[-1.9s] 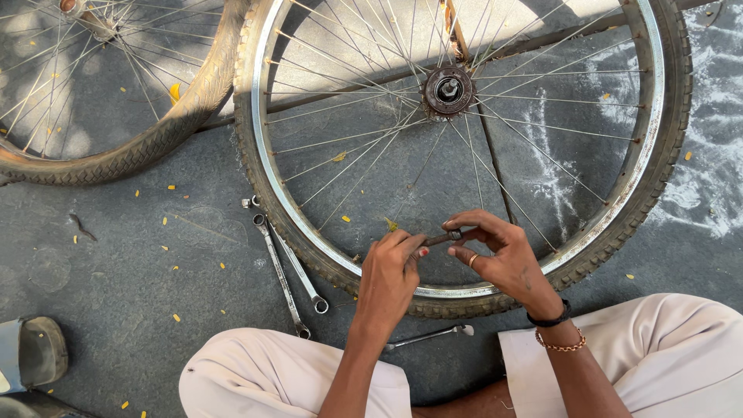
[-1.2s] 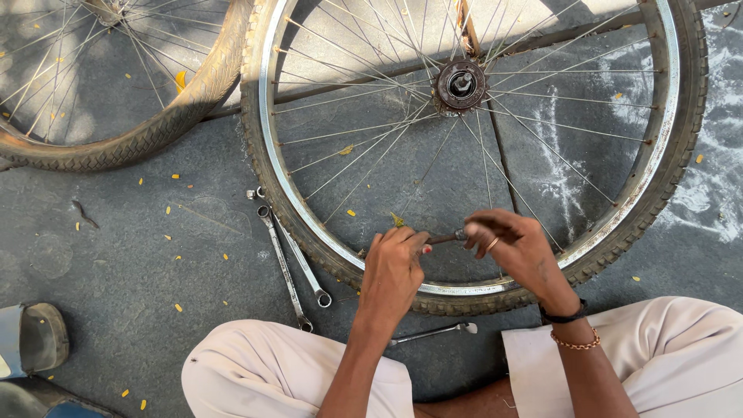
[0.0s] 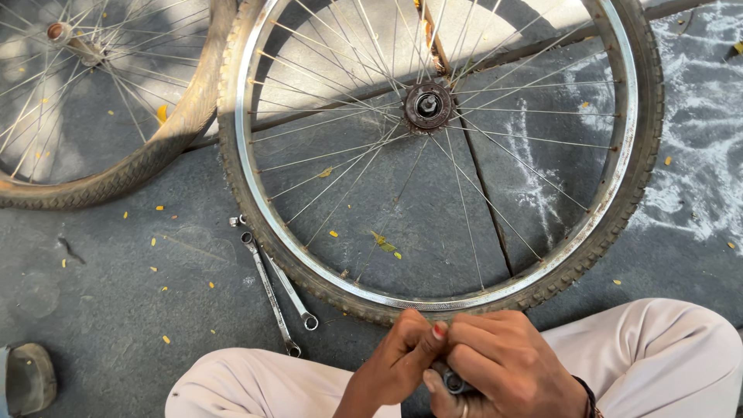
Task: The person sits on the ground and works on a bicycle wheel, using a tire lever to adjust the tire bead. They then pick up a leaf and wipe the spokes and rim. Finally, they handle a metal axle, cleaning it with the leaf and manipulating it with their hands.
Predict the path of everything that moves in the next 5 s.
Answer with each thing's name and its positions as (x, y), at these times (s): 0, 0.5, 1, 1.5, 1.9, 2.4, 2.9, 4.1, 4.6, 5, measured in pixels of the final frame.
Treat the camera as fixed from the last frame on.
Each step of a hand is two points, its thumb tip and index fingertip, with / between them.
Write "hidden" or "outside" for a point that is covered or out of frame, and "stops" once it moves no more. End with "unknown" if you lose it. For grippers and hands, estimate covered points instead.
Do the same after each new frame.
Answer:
dark metal axle: (441, 367) (423, 276) (415, 278) (424, 273) (410, 279) (416, 268) (407, 269) (367, 259) (366, 288) (351, 283)
dark axle nut: (454, 381) hidden hidden hidden (433, 275) (442, 259) (448, 245) (409, 272) (404, 287) (401, 298)
left hand: (436, 329)/(436, 351) (412, 259)/(406, 281) (404, 256)/(392, 293) (410, 256)/(399, 281) (398, 256)/(396, 292) (411, 258)/(408, 282) (387, 266)/(404, 273) (280, 232)/(321, 251) (287, 238)/(322, 273) (272, 232)/(305, 269)
right hand: (425, 371)/(478, 375) (438, 255)/(458, 288) (427, 279)/(440, 273) (438, 254)/(454, 279) (448, 254)/(449, 282) (439, 263)/(429, 254) (447, 250)/(435, 239) (399, 284)/(403, 262) (402, 295)/(412, 312) (393, 286)/(395, 298)

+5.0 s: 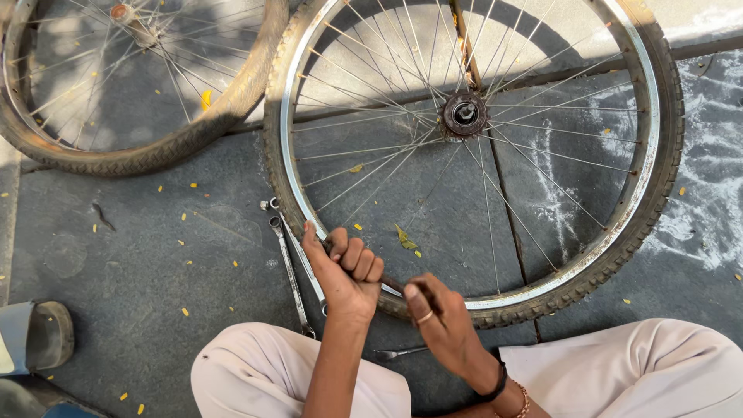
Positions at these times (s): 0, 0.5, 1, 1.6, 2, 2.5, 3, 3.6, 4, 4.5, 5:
dark metal axle: (374, 278) (372, 276) (390, 268) (380, 295) (382, 271) (379, 296) (384, 255) (414, 239) (408, 231) (454, 251) (480, 270)
dark axle nut: (419, 297) (412, 310) (410, 321) (407, 340) (406, 339) (405, 339) (423, 313) (445, 283) hidden hidden hidden
left hand: (304, 221)/(332, 260) (310, 215)/(335, 257) (331, 213)/(352, 250) (334, 214)/(349, 263) (331, 217)/(358, 257) (335, 220)/(351, 269) (320, 219)/(350, 238) (423, 241)/(427, 232) (418, 229)/(417, 223) (466, 245)/(449, 228) (477, 280)/(475, 261)
right hand: (414, 284)/(413, 297) (412, 291)/(409, 315) (417, 283)/(427, 300) (417, 323)/(393, 354) (408, 289)/(407, 275) (403, 328)/(404, 356) (412, 271)/(418, 253) (449, 273)/(431, 295) (439, 271)/(429, 245) (487, 256)/(482, 238) (510, 227)/(490, 222)

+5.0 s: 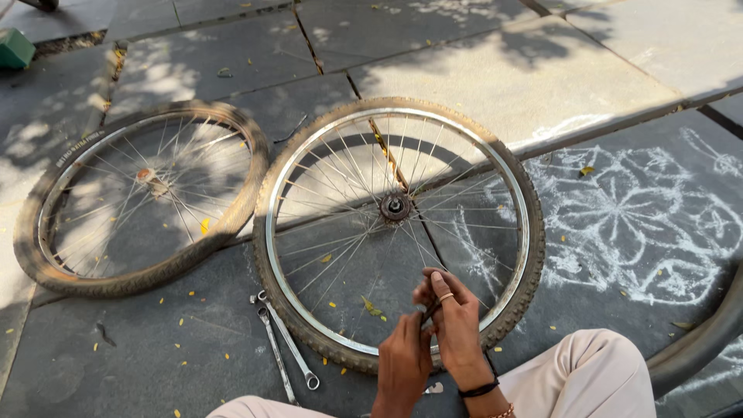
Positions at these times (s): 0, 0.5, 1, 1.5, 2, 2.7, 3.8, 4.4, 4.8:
dark metal axle: (426, 316) (464, 370) (406, 315) (408, 318) (410, 317) (422, 319) (406, 321) (411, 315) (410, 314)
left hand: (426, 325)/(422, 311) (467, 366)/(467, 377) (414, 307)/(428, 323) (417, 308)/(427, 319) (411, 309)/(425, 326) (414, 314)/(423, 342) (415, 305)/(418, 331) (417, 309)/(421, 338) (415, 306)/(423, 328)
right hand: (439, 278)/(426, 277) (532, 336)/(524, 353) (425, 288)/(424, 283) (420, 300)/(419, 286) (424, 298)/(416, 284) (439, 294)/(416, 295) (423, 297)/(422, 285) (433, 292)/(419, 282) (433, 287)/(417, 279)

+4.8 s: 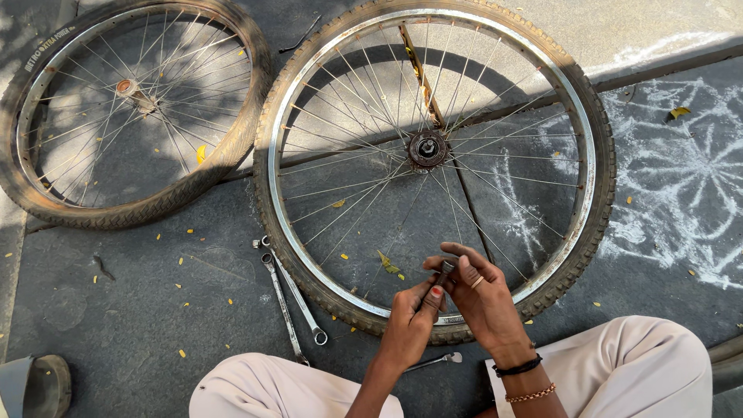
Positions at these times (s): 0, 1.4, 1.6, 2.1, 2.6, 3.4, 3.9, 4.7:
dark axle nut: (448, 266) (450, 263) (452, 264) (448, 264) (448, 265) (451, 274) (454, 274) (447, 288)
left hand: (440, 283)/(447, 305) (448, 294)/(436, 288) (439, 289)/(433, 286) (446, 296)/(437, 282) (451, 298)/(437, 281) (427, 290)/(424, 282) (430, 288)/(437, 305) (431, 294)/(435, 285)
right hand: (462, 263)/(444, 252) (458, 265)/(448, 254) (458, 267)/(450, 255) (455, 267)/(448, 254) (456, 266)/(448, 254) (454, 268)/(443, 270) (456, 277)/(444, 266) (438, 301)/(437, 273)

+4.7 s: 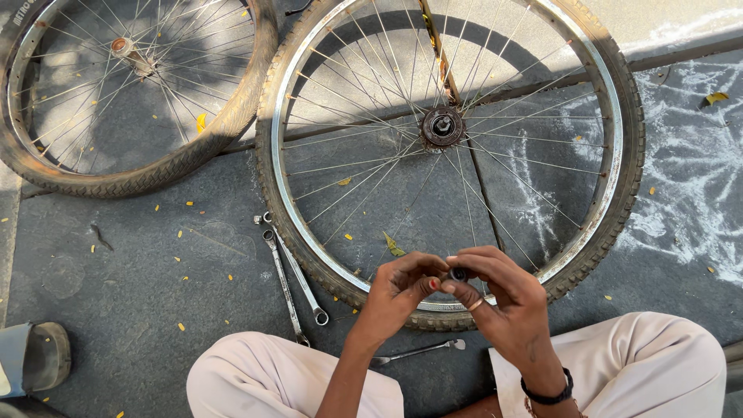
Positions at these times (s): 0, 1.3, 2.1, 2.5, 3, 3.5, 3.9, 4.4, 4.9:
dark metal axle: (439, 276) (448, 279) (425, 271) (423, 275) (293, 259) (189, 277) (267, 254) (408, 268) (401, 267)
dark axle nut: (459, 274) (474, 259) (466, 266) (451, 270) (454, 267) (456, 264) (456, 264) hidden hidden
shiny silver nut: (258, 219) (258, 219) (258, 219) (258, 219) (258, 219) (304, 230) (348, 240) (461, 261) (459, 262)
left hand: (441, 281)/(446, 270) (456, 297)/(448, 275) (424, 257)/(439, 267) (428, 255)/(441, 269) (269, 241)/(301, 236) (132, 275)/(168, 252) (290, 239)/(296, 228) (443, 270)/(439, 255) (439, 268)/(433, 255)
right hand: (450, 289)/(451, 260) (484, 264)/(468, 242) (454, 263)/(457, 249) (443, 277)/(444, 261) (395, 253)/(395, 241) (262, 224)/(261, 219) (350, 250)/(345, 230) (465, 274)/(462, 253) (462, 274)/(460, 255)

